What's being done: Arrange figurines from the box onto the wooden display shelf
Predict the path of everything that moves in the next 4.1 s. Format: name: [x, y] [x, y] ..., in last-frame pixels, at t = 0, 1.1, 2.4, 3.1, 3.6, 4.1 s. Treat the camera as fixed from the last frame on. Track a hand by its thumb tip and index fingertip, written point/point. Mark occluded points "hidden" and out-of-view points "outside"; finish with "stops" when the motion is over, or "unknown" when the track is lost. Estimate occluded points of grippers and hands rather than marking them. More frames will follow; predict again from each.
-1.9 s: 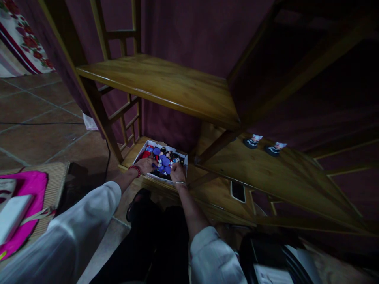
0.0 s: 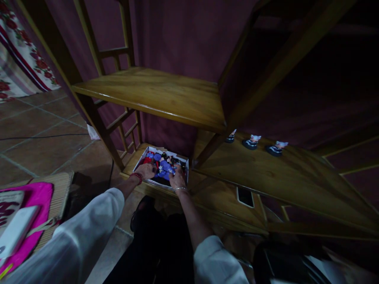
small white and blue figurine: hidden [175, 169] [175, 171] [175, 185] [171, 193] [168, 209]
round purple figurine base: hidden hidden hidden [163, 180] [159, 198] [155, 217]
left hand: [156, 171]/[157, 171] [156, 163]/[158, 154] [159, 169]/[162, 162] [164, 188]/[166, 181] [159, 209]/[163, 191] [156, 229]/[158, 207]
right hand: [172, 174]/[173, 167] [175, 173]/[175, 165] [174, 175]/[174, 168] [172, 193]/[174, 183] [167, 200]/[171, 188] [164, 216]/[168, 199]

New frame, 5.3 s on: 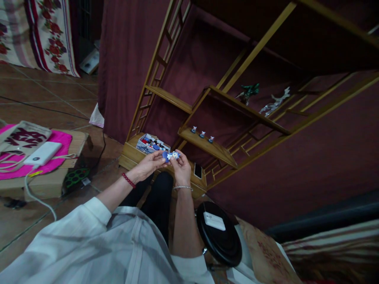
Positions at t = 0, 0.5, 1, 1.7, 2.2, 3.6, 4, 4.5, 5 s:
left hand: [166, 160]/[167, 153] [167, 158]/[169, 154] [168, 156]/[170, 155] stops

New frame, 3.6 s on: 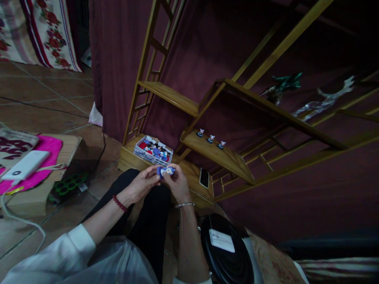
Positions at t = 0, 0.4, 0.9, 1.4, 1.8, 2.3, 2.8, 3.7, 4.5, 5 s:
small white and blue figurine: [168, 170] [169, 171] [170, 173] [169, 172] [168, 172] [168, 171] [167, 170] [163, 170] [176, 183] [175, 180]
round purple figurine base: [160, 172] [161, 172] [162, 175] [161, 174] [160, 175] [161, 174] [159, 172] [159, 176] [171, 190] [171, 185]
left hand: [160, 178]/[162, 168] [162, 179]/[163, 166] [162, 175]/[165, 173] [162, 175]/[165, 172] [161, 175]/[163, 172] [160, 176]/[163, 174] [158, 176]/[161, 172] [161, 173]/[163, 172] [171, 188]/[176, 186] [173, 186]/[177, 184]
right hand: [164, 174]/[167, 168] [166, 175]/[167, 169] [166, 175]/[167, 170] [166, 174]/[165, 170] [164, 174]/[165, 168] [164, 176]/[165, 170] [163, 174]/[163, 168] [163, 175]/[162, 166] [174, 187]/[173, 179] [173, 185]/[171, 177]

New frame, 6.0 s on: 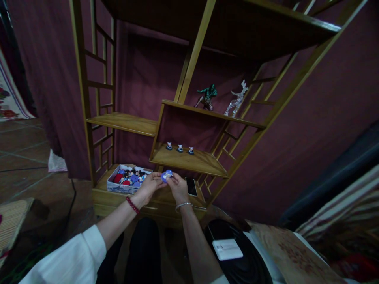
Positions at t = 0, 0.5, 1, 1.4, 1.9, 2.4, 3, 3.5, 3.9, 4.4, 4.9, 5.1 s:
small white and blue figurine: [168, 174] [173, 155] [171, 151] stops
round purple figurine base: [165, 177] [171, 159] [169, 155] stops
left hand: [163, 181]/[162, 175] [168, 167]/[171, 158] [166, 162]/[169, 156] [168, 159]/[169, 154] stops
right hand: [166, 178]/[165, 173] [172, 157]/[171, 155] [170, 153]/[170, 153] [169, 152]/[169, 151] [171, 154]/[169, 150] [175, 154]/[171, 151] [174, 154]/[169, 152] [174, 155]/[170, 151] [170, 152]/[170, 147] [170, 153]/[169, 148] [173, 154]/[173, 147] [175, 156]/[173, 148]

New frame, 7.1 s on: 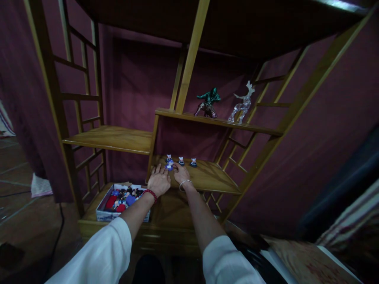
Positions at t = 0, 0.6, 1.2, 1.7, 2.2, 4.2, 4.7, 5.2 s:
left hand: [169, 176]/[168, 169] [169, 176]/[168, 169] [169, 176]/[168, 169] [169, 177]/[168, 169] [170, 176]/[169, 169] [134, 258]/[138, 246] [128, 261]/[132, 250] [126, 222]/[132, 215]
right hand: [176, 171]/[172, 164] [177, 172]/[171, 162] [177, 170]/[171, 161] [177, 172]/[172, 162] [177, 172]/[173, 162] [135, 245]/[133, 245] [128, 249]/[124, 248] [137, 211]/[133, 208]

